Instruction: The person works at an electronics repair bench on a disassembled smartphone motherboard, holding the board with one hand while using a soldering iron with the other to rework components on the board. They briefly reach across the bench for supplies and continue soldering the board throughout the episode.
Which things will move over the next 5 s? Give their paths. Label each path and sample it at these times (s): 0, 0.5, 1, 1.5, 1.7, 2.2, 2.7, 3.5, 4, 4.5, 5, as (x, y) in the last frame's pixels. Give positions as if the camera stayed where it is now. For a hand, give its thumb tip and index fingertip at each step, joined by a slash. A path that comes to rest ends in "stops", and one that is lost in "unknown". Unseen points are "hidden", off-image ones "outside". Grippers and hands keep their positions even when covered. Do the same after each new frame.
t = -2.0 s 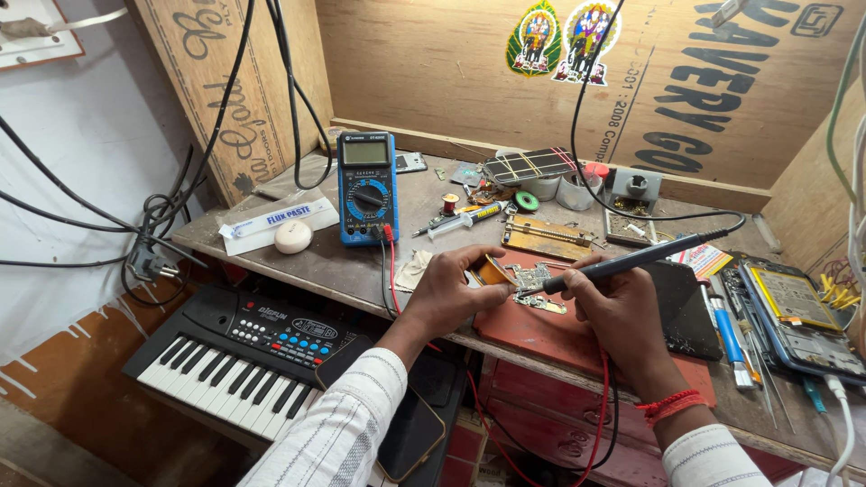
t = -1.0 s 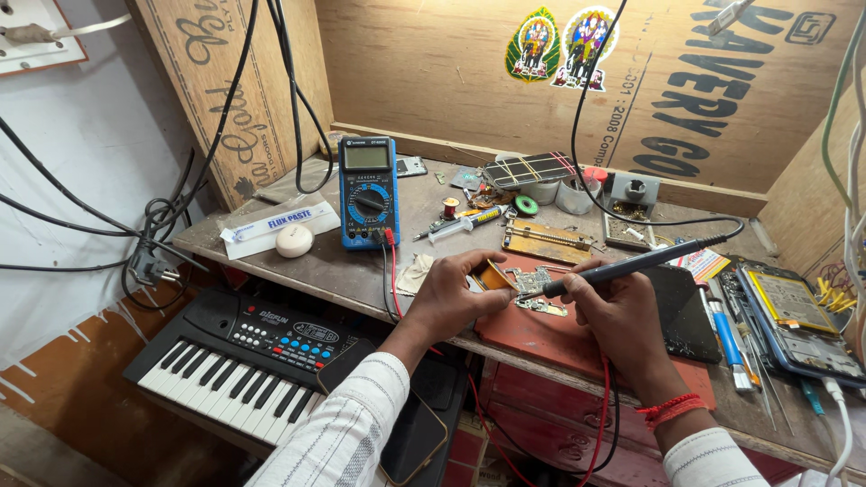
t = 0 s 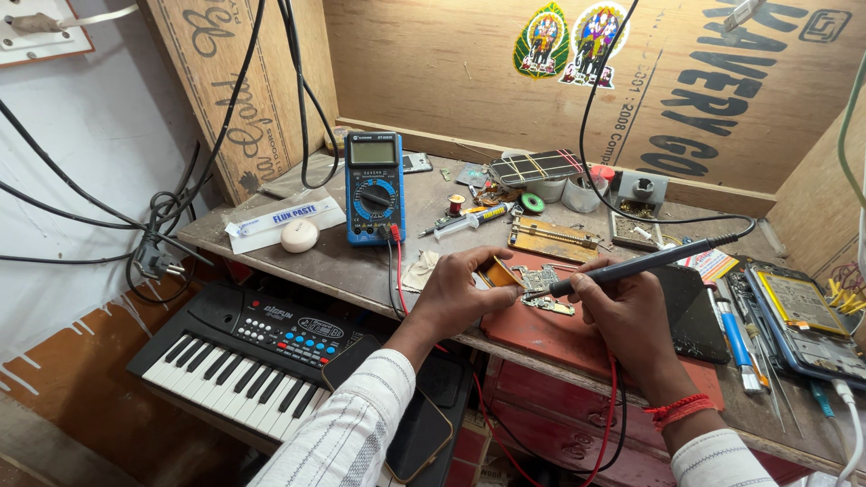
dark blue-grey soldering iron: (633, 266) (637, 266) (633, 267) (634, 267) (634, 267) (634, 266) (634, 266) (634, 267) (652, 263) (641, 266) (654, 262)
right hand: (577, 279)/(571, 280) (579, 276)/(574, 274) (578, 278)/(572, 280) (578, 280)/(572, 282) (579, 279)/(573, 280) (576, 279)/(572, 281) (578, 278)/(573, 278) (578, 279)/(573, 279) (589, 272)/(590, 270) (583, 280)/(582, 278) (597, 273)/(594, 274)

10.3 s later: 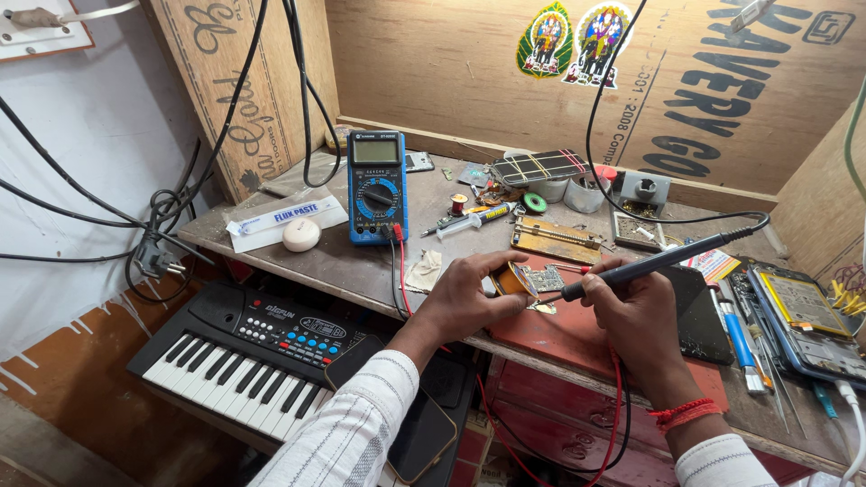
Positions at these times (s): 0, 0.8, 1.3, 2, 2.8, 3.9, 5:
dark blue-grey soldering iron: (645, 265) (649, 265) (650, 267) (651, 267) (665, 263) (649, 267) (640, 268)
right hand: (587, 280)/(586, 278) (589, 279)/(587, 277) (591, 279)/(589, 277) (593, 278)/(590, 277) (605, 271)/(600, 275) (591, 278)/(585, 280) (583, 281)/(579, 283)

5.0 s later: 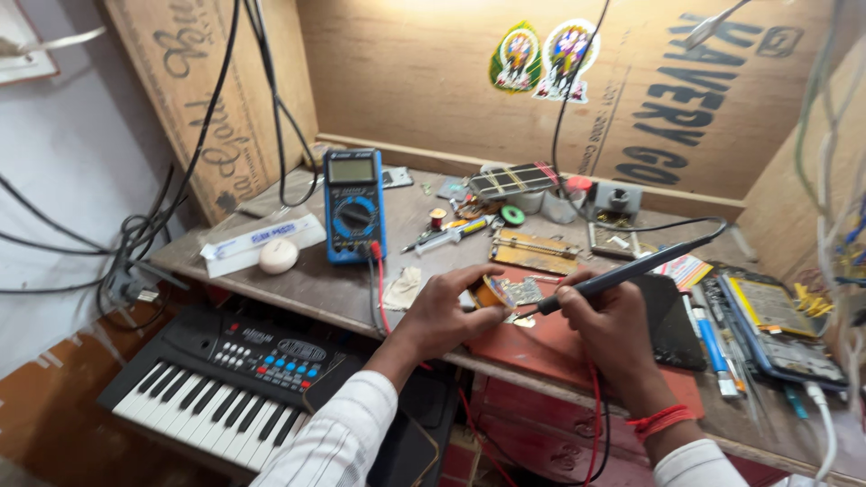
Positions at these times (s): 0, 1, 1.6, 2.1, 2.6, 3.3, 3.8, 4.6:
dark blue-grey soldering iron: (617, 276) (587, 281) (590, 276) (597, 274) stops
left hand: (504, 314)/(500, 270) (492, 311)/(489, 264) (516, 302)/(507, 255) (527, 296)/(516, 250) (527, 297)/(516, 253) (519, 295)/(510, 255) (513, 298)/(503, 258) (511, 299)/(500, 259)
right hand: (562, 291)/(559, 294) (545, 290)/(545, 294) (544, 277)/(544, 282) (549, 266)/(546, 270) (550, 260)/(549, 265) (549, 257)/(552, 269) (556, 261)/(554, 265) (565, 262)/(558, 275)

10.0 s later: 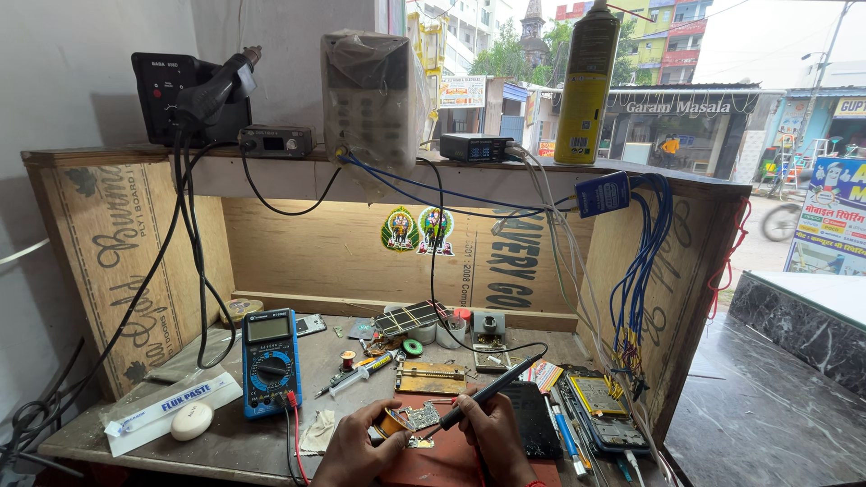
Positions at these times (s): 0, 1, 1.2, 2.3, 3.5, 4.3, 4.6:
right hand: (458, 392)/(455, 404) (459, 392)/(454, 404) (459, 392)/(454, 404) (461, 390)/(456, 400) (456, 400)/(454, 403) (453, 408)/(450, 414) (452, 410)/(449, 415)

